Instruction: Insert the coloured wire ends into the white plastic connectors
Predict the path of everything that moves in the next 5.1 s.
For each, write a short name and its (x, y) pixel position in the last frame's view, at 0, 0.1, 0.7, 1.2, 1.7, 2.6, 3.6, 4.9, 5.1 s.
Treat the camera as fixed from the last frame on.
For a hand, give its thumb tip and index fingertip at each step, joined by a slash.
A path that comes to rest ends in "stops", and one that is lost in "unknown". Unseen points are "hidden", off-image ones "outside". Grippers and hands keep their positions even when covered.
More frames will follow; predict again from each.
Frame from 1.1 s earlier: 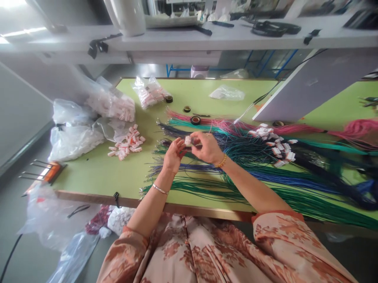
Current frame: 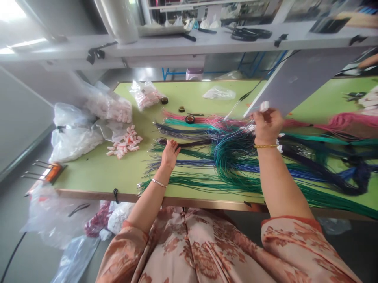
white connector with wires attached: (261, 114) (269, 112) hidden hidden hidden hidden hidden hidden hidden
white and orange plastic connector: hidden hidden hidden (114, 153) (121, 158) (143, 170) (156, 171) (156, 176) (157, 176)
green wire: hidden hidden hidden (166, 171) (164, 165) (151, 169) (160, 171) hidden hidden
left hand: (169, 141)/(175, 138) (168, 140)/(175, 138) (153, 133)/(165, 132) (112, 151)/(116, 152) (127, 162)/(129, 160) (142, 168)/(143, 166) (155, 169)/(156, 169) (158, 174)/(159, 174) (158, 175)/(160, 174)

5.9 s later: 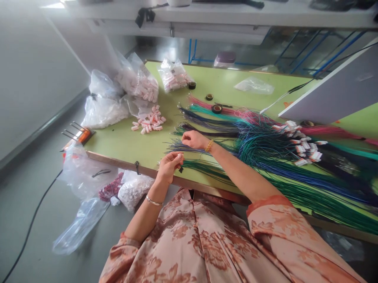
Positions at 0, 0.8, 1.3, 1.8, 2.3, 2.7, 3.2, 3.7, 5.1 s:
white and orange plastic connector: (180, 156) (180, 153) (182, 149) (185, 149) stops
thin green wire: (182, 140) (179, 135) (187, 148) (190, 151) (191, 152) (191, 149) hidden hidden hidden
left hand: (183, 154)/(183, 154) (182, 153)/(182, 151) (183, 149)/(182, 146) (186, 148)/(186, 146) (189, 149)/(187, 148) (190, 146)/(188, 147) stops
right hand: (184, 143)/(183, 144) (181, 138)/(180, 139) (188, 151)/(189, 152) (192, 154)/(193, 156) (191, 155)/(193, 156) (193, 154)/(193, 156) (195, 144)/(194, 147) (197, 135)/(197, 136) (198, 135)/(198, 136)

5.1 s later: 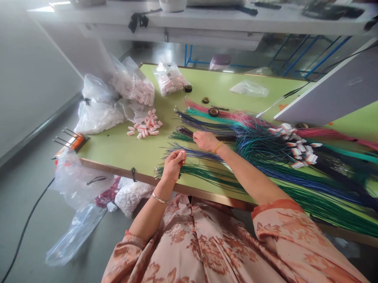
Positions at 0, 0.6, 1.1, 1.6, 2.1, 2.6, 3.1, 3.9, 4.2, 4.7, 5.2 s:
thin dark wire: hidden (193, 137) (196, 124) (181, 129) (191, 150) (193, 151) (193, 152) (191, 151) hidden hidden hidden
right hand: (195, 139)/(195, 140) (192, 140)/(193, 140) (197, 127)/(198, 128) (182, 132)/(183, 133) (192, 152)/(194, 156) (195, 153)/(196, 156) (194, 154)/(196, 158) (192, 150)/(192, 155) (189, 144)/(184, 144) (188, 148)/(183, 145) (212, 141)/(209, 142)

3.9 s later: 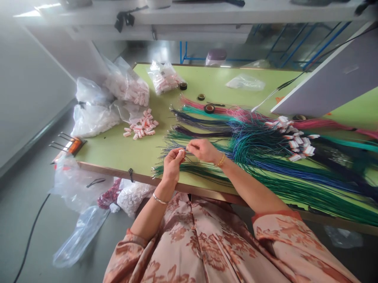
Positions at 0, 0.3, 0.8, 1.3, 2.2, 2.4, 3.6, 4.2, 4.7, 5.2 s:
white and orange plastic connector: (182, 152) (182, 154) (182, 154) (185, 154) (184, 153) (184, 154) (183, 154) (181, 154) (182, 144) (186, 143)
thin dark wire: hidden hidden hidden hidden (196, 130) (191, 125) (182, 125) (178, 116) (187, 139) (191, 143)
left hand: (184, 151)/(183, 151) (184, 152)/(184, 152) (184, 152)/(183, 152) (187, 151)/(186, 151) (186, 152)/(185, 152) (185, 151)/(185, 152) (184, 152)/(183, 152) (182, 151)/(182, 152) (182, 143)/(181, 141) (185, 143)/(184, 140)
right hand: (187, 148)/(188, 153) (185, 142)/(181, 143) (184, 146)/(180, 144) (208, 138)/(205, 139) (197, 134)/(196, 134) (191, 128)/(191, 130) (185, 130)/(183, 132) (179, 120)/(178, 121) (189, 143)/(189, 143) (193, 147)/(193, 147)

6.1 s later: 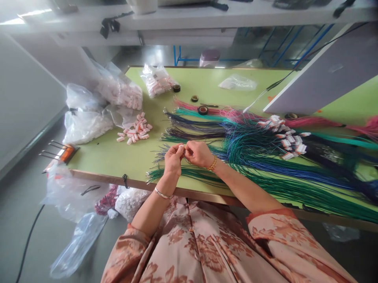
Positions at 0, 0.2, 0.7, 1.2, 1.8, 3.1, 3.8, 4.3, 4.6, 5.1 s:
white and orange plastic connector: (182, 148) (183, 146) (180, 146) (180, 147) (180, 146) (185, 143) (186, 143) (187, 141) (182, 137) (182, 139)
dark blue wire: hidden hidden hidden (191, 122) (182, 118) (189, 143) (189, 143) (191, 141) hidden hidden
left hand: (185, 146)/(182, 146) (184, 144)/(182, 144) (182, 145)/(181, 145) (182, 146)/(181, 145) (181, 144)/(180, 144) (186, 142)/(184, 141) (188, 141)/(185, 141) (189, 139)/(187, 139) (185, 135)/(182, 136) (184, 137)/(183, 138)
right hand: (185, 151)/(188, 153) (185, 150)/(188, 152) (196, 126)/(195, 127) (192, 124)/(192, 125) (182, 121)/(183, 122) (191, 146)/(191, 147) (192, 146)/(191, 147) (191, 144)/(192, 146) (193, 119)/(192, 120) (191, 121)/(191, 121)

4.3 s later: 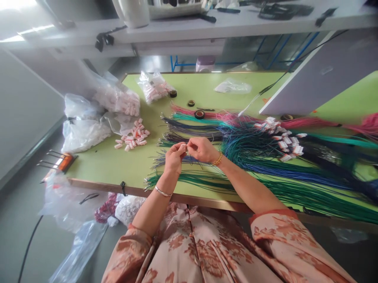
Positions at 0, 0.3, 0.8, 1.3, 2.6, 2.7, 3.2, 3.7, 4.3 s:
teal wire: hidden hidden hidden (187, 121) (182, 141) (183, 141) (184, 143) (184, 144) hidden
left hand: (186, 145)/(184, 144) (182, 141)/(180, 141) (181, 142)/(180, 143) (181, 143)/(180, 143) (179, 142)/(178, 141) (180, 142)/(177, 141) (181, 142)/(180, 141) stops
right hand: (188, 149)/(189, 151) (190, 124)/(189, 125) (188, 126)/(188, 126) (187, 123)/(187, 124) (184, 143)/(186, 145) (185, 144)/(186, 145) (185, 145)/(186, 146) (185, 146)/(186, 149) (193, 117)/(193, 119)

